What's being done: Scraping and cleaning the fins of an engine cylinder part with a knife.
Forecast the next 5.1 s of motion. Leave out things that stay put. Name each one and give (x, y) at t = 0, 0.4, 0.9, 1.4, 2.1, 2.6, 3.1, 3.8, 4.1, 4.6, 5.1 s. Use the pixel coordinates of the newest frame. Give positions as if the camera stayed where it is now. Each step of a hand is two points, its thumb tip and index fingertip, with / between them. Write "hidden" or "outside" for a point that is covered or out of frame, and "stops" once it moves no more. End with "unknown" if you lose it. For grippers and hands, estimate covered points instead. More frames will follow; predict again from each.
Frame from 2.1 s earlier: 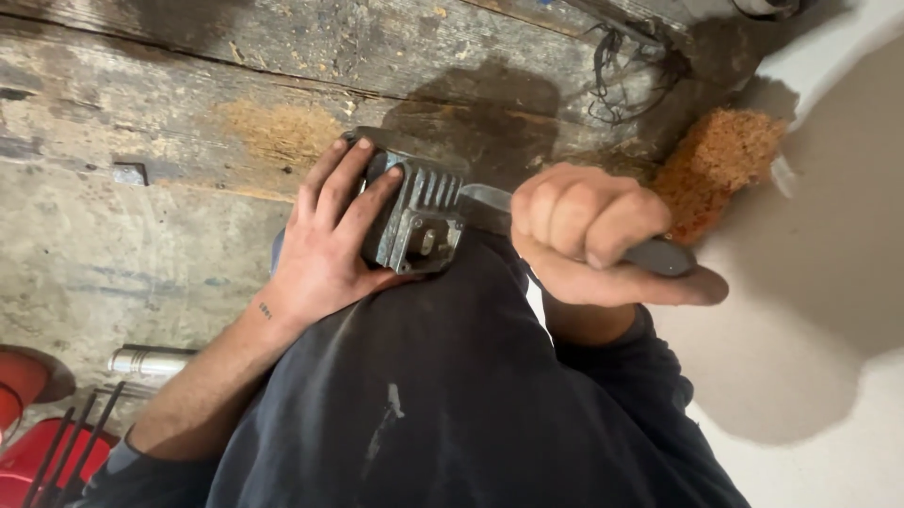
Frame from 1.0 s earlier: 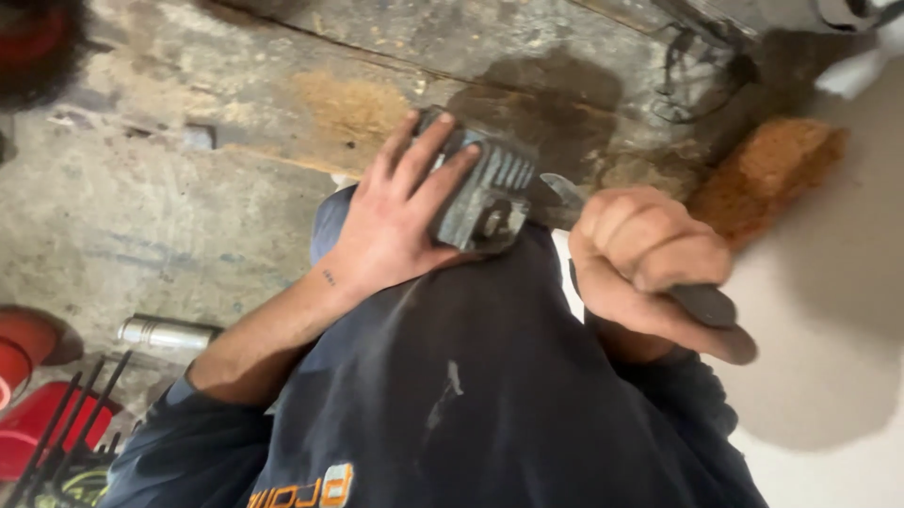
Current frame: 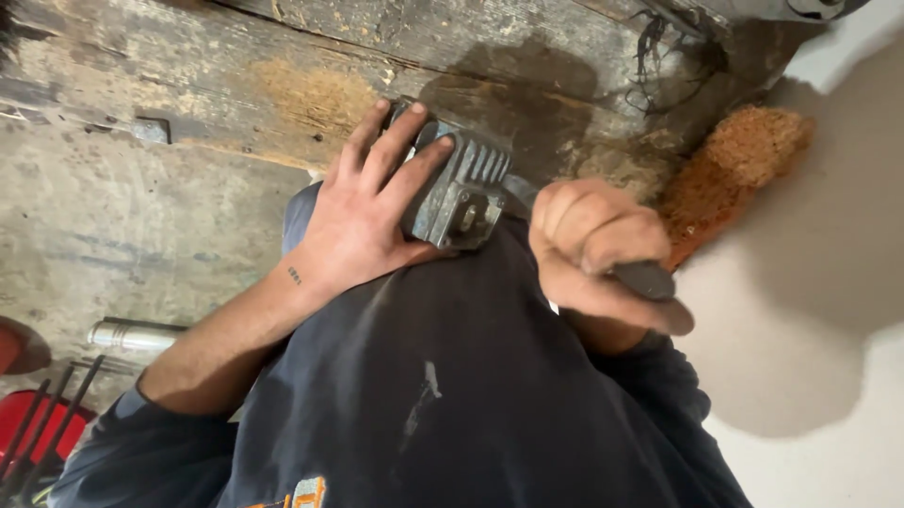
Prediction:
knife with dark handle: (537, 199) (560, 179) (563, 204) (572, 211) (531, 215) (526, 213) (538, 198) (577, 192) (537, 202) (514, 221) (548, 216)
right hand: (684, 336)/(595, 259) (678, 347)/(606, 260) (709, 361)/(614, 280) (749, 365)/(640, 292) (679, 396)/(582, 296) (710, 370)/(594, 283) (762, 342)/(627, 267) (717, 394)/(623, 293) (755, 320)/(625, 265) (609, 407)/(531, 326) (749, 363)/(627, 297)

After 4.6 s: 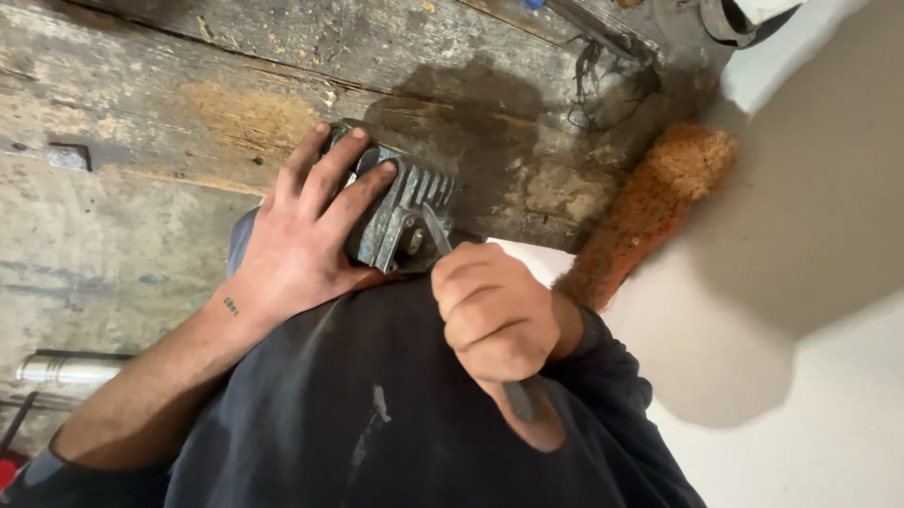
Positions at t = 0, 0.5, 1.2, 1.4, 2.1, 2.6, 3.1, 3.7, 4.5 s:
finned metal engine cylinder: (400, 206) (403, 203) (403, 204) (403, 203) (388, 202) (387, 199) (391, 200) (385, 198) (379, 199)
knife with dark handle: (448, 253) (485, 241) (471, 224) (495, 207) (423, 213) (410, 226) (418, 203) (375, 240) (526, 226)
left hand: (389, 269)/(389, 167) (389, 271)/(391, 166) (390, 267)/(392, 163) (391, 270)/(393, 161) (399, 269)/(378, 159) (392, 272)/(372, 156) (392, 270)/(378, 157) (396, 271)/(377, 156) (364, 269)/(324, 131)
right hand: (539, 437)/(470, 354) (671, 375)/(561, 318) (661, 340)/(550, 296) (635, 389)/(538, 308) (597, 379)/(492, 289) (623, 348)/(493, 293) (640, 354)/(507, 284) (572, 421)/(460, 326) (748, 371)/(624, 315)

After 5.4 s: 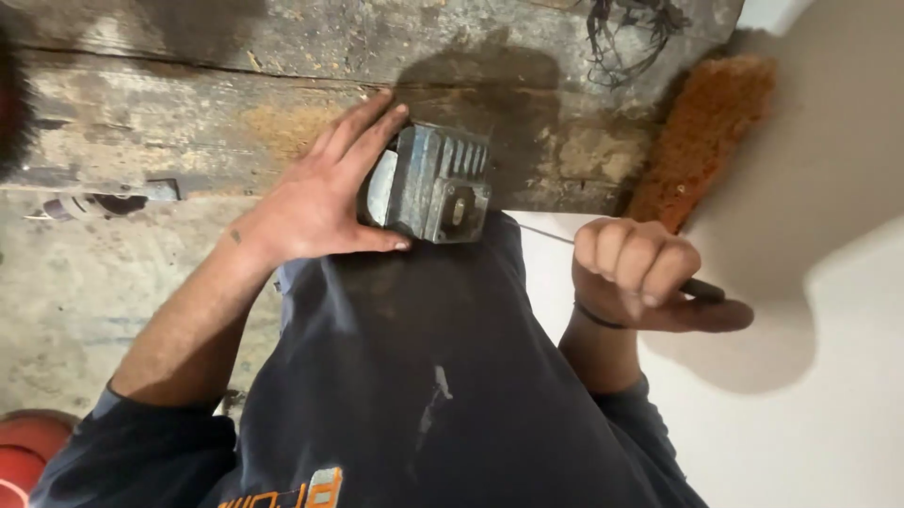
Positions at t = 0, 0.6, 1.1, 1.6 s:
finned metal engine cylinder: (431, 183) (409, 184) (371, 171) (329, 171)
knife with dark handle: (576, 244) (477, 145) (456, 104) hidden
left hand: (402, 254)/(397, 110) (394, 250)/(365, 126) (361, 210)/(305, 131) (327, 206)/(273, 140)
right hand: (760, 316)/(652, 298) (571, 236)/(533, 234) (631, 178)/(542, 184) (393, 179)/(399, 147)

